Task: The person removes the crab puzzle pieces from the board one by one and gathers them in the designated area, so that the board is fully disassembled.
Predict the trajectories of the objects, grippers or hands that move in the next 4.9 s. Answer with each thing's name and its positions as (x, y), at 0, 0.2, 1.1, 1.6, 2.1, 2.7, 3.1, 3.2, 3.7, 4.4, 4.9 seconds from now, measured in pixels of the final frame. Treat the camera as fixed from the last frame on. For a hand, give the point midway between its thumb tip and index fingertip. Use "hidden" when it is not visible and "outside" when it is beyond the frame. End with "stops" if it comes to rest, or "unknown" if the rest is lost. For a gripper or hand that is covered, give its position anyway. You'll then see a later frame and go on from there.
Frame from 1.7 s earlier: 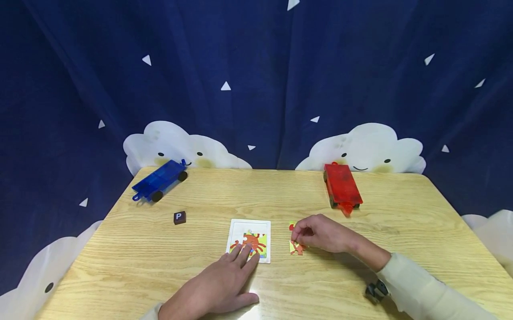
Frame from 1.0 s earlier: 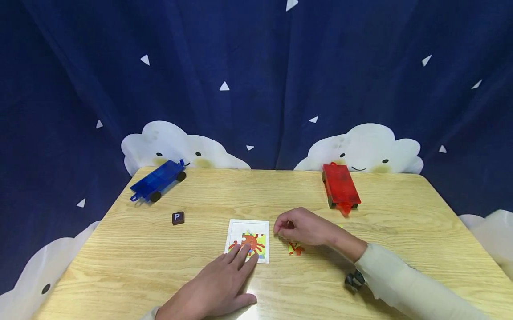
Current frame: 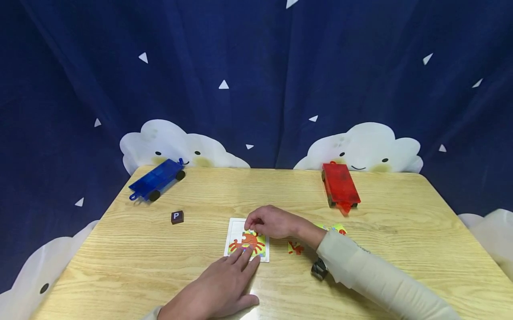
orange crab body puzzle piece: (248, 238) (248, 238) (248, 238) (249, 238) (248, 237) (248, 236) (255, 230) (262, 229) (301, 239) (321, 249) (320, 250)
right hand: (252, 229) (252, 229) (254, 228) (255, 228) (253, 228) (249, 227) (257, 219) (263, 219) (301, 228) (320, 237) (319, 236)

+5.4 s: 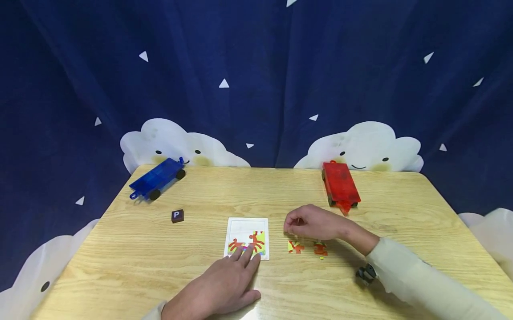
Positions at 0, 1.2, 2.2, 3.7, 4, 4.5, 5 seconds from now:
right hand: (289, 231) (261, 230) stops

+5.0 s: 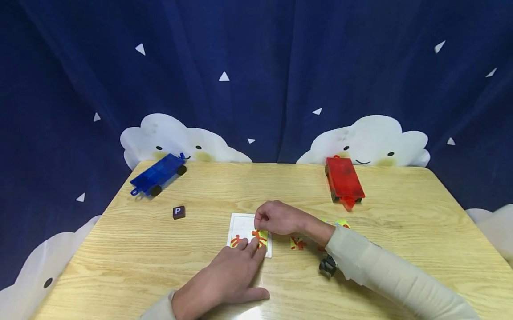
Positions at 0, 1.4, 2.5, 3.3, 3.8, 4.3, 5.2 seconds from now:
orange and yellow-green side puzzle piece: (261, 234) (259, 232) (326, 236) (348, 247) stops
left hand: (269, 270) (270, 274) (268, 270) (246, 238) (239, 234) (239, 235) unknown
right hand: (261, 228) (256, 223) (319, 229) (343, 242) (344, 242) (343, 242) (273, 233)

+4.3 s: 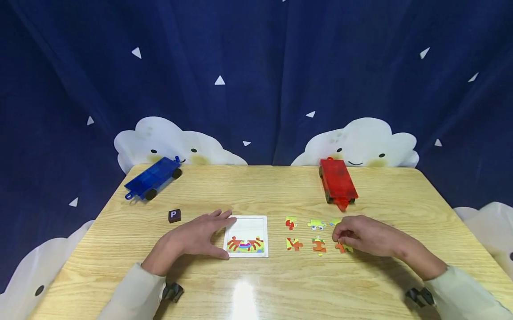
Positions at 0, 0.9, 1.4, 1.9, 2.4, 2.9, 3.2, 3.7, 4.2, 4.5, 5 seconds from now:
striped crab leg corner puzzle piece: (233, 245) (233, 245) (233, 245) (233, 245) (233, 245) (233, 244) (233, 244) (244, 241) (281, 246) (295, 261) (298, 267)
right hand: (338, 241) (269, 234) (244, 241) (242, 240) (241, 241) (241, 241) (237, 238) (247, 232) (282, 238) (296, 251) (299, 257)

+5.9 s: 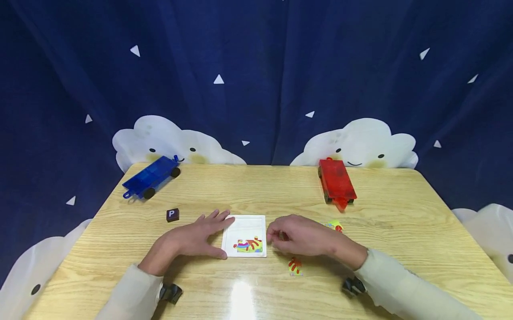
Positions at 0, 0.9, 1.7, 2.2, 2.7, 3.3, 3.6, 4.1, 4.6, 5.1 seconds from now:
rainbow-striped puzzle piece: (243, 246) (244, 245) (243, 246) (244, 245) (248, 243) (295, 247) (312, 263) (319, 268) stops
right hand: (274, 243) (248, 243) (249, 243) (247, 240) (250, 234) (295, 241) (312, 253) (319, 260) (318, 256) (283, 242)

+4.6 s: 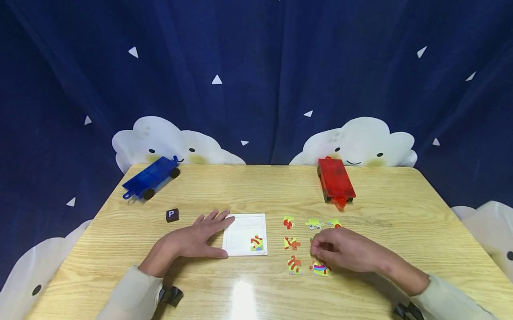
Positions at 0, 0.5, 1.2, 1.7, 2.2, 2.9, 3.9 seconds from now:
striped crab leg corner puzzle piece: (256, 244) (256, 244) (256, 243) (257, 242) (256, 243) (288, 242) (350, 270)
right hand: (317, 255) (283, 241) (257, 240) (257, 244) (256, 237) (290, 232) (346, 260)

